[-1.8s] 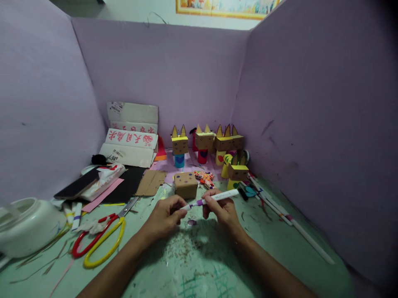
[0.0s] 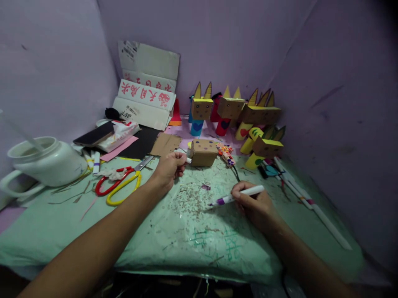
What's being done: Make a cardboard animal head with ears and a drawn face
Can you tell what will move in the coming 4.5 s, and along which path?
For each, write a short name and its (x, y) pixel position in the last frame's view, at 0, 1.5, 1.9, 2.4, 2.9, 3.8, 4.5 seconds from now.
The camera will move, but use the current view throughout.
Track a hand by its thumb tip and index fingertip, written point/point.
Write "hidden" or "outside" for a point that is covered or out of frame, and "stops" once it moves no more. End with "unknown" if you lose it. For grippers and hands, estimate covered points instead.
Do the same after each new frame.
white marker with purple tip: (238, 196) (231, 206) (230, 204) (232, 205) (232, 206) (235, 196) (234, 195)
white cap of purple marker: (188, 160) (188, 162) (189, 162) (189, 162) (189, 162) (199, 167) (199, 168)
left hand: (188, 157)/(186, 158) (187, 160)/(186, 160) (187, 160)/(186, 161) (187, 160)/(187, 161) (188, 160)/(186, 161) (198, 167)/(195, 167) (197, 167)/(195, 167)
right hand: (231, 191)/(233, 197) (226, 206)/(226, 208) (225, 203)/(225, 206) (226, 202)/(227, 205) (224, 205)/(225, 210) (228, 193)/(228, 197) (227, 194)/(227, 197)

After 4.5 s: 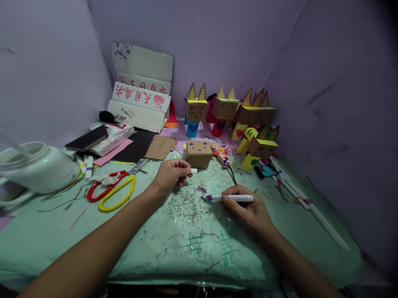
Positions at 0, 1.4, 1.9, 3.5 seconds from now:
white marker with purple tip: (229, 198) (222, 192) (220, 195) (232, 188)
white cap of purple marker: (193, 171) (194, 172) (194, 173) (202, 182)
left hand: (191, 170)/(190, 170) (189, 172)/(188, 171) (190, 173)/(189, 172) (208, 180)/(201, 180)
right hand: (222, 197)/(222, 200) (217, 192)/(216, 192) (215, 195)/(213, 195) (226, 186)/(223, 185)

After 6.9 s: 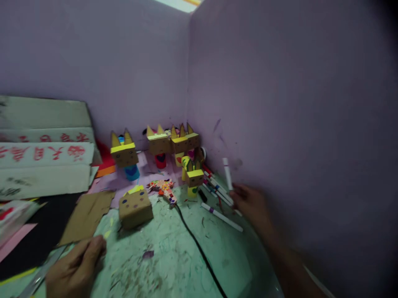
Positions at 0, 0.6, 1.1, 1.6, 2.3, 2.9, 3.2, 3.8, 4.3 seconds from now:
cardboard animal head with ears: (135, 209) (135, 209) (135, 209) (135, 209) (136, 232) (144, 239) (147, 241) (149, 245) (149, 245)
white marker with blue tip: (231, 185) (181, 261) (184, 278) (167, 210) (164, 228) (196, 216) (192, 214) (187, 227) (185, 227)
white cap of blue marker: (238, 210) (147, 279) (140, 288) (85, 240) hidden hidden hidden hidden hidden
right hand: (229, 193)/(225, 191) (149, 276)/(160, 278) (155, 278)/(162, 297) (147, 219)/(156, 195) (135, 251)/(148, 212) (174, 213)/(167, 218) (171, 215)/(171, 226) (163, 230)/(162, 241) (161, 231)/(160, 241)

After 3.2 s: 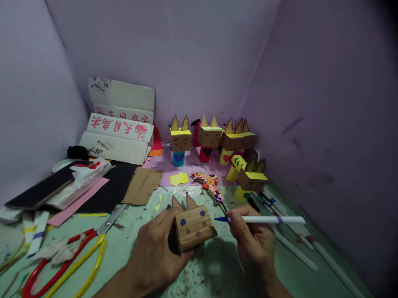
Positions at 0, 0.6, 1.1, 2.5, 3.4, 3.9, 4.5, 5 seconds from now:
white marker with blue tip: (261, 219) (259, 232) (256, 231) (263, 233) (241, 250) (239, 251) (240, 251) (253, 243)
left hand: (190, 245)/(189, 218) (190, 245)/(187, 223) (189, 246)/(187, 222) (189, 247)/(187, 223) (183, 248)/(186, 226) (186, 247)/(187, 227) (183, 250)/(187, 225) (189, 246)/(188, 221)
right hand: (233, 211)/(228, 222) (225, 224)/(222, 235) (223, 223)/(219, 234) (229, 221)/(225, 231) (206, 240)/(201, 245) (204, 241)/(198, 243) (205, 243)/(199, 244) (217, 229)/(213, 239)

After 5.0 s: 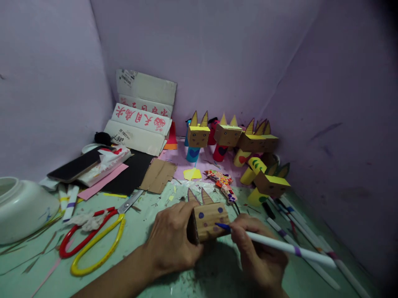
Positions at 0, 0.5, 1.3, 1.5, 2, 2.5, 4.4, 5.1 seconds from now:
cardboard animal head with ears: (210, 222) (205, 212) (206, 214) (206, 214) (206, 213) (205, 213) hidden (200, 203)
white marker with blue tip: (275, 243) (273, 249) (262, 251) (262, 250) (262, 254) (265, 242) (284, 227) (300, 241)
left hand: (203, 237)/(202, 213) (208, 231)/(199, 204) (208, 229)/(199, 210) (209, 229)/(199, 210) (207, 231)/(199, 211) (206, 231)/(197, 207) unknown
right hand: (235, 224)/(231, 233) (231, 228)/(227, 234) (225, 230)/(222, 236) (224, 229)/(221, 235) (223, 232)/(219, 238) (227, 224)/(224, 232) (249, 203)/(243, 205) (260, 221)/(246, 223)

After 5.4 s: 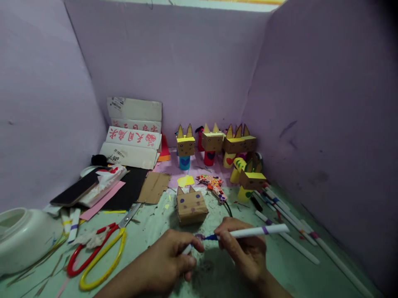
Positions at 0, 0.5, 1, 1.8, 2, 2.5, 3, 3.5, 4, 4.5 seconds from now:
cardboard animal head with ears: (192, 207) (192, 207) (192, 207) (192, 207) (192, 207) (192, 207) (191, 206) (153, 177) (154, 180) (165, 181)
white marker with blue tip: (248, 233) (230, 236) (219, 235) (223, 238) (221, 238) (266, 229) (270, 239) (249, 238) hidden hidden
white cap of blue marker: (187, 249) (188, 251) (188, 253) (190, 246) (192, 247) (223, 208) (248, 208) (236, 215) hidden hidden
left hand: (196, 264)/(204, 256) (190, 271)/(199, 273) (190, 267)/(198, 264) (194, 239)/(178, 252) (190, 250)/(180, 266) (160, 213)/(154, 205) (186, 225)/(178, 193) (161, 189)/(147, 173) (157, 191)/(145, 177) (164, 195)/(155, 177)
right hand: (221, 230)/(216, 239) (206, 238)/(202, 248) (199, 244)/(198, 246) (202, 243)/(209, 245) (200, 243)/(207, 246) (238, 218)/(241, 223) (268, 233)/(249, 220) (262, 221)/(237, 209) (229, 213)/(215, 207) (227, 213)/(219, 191)

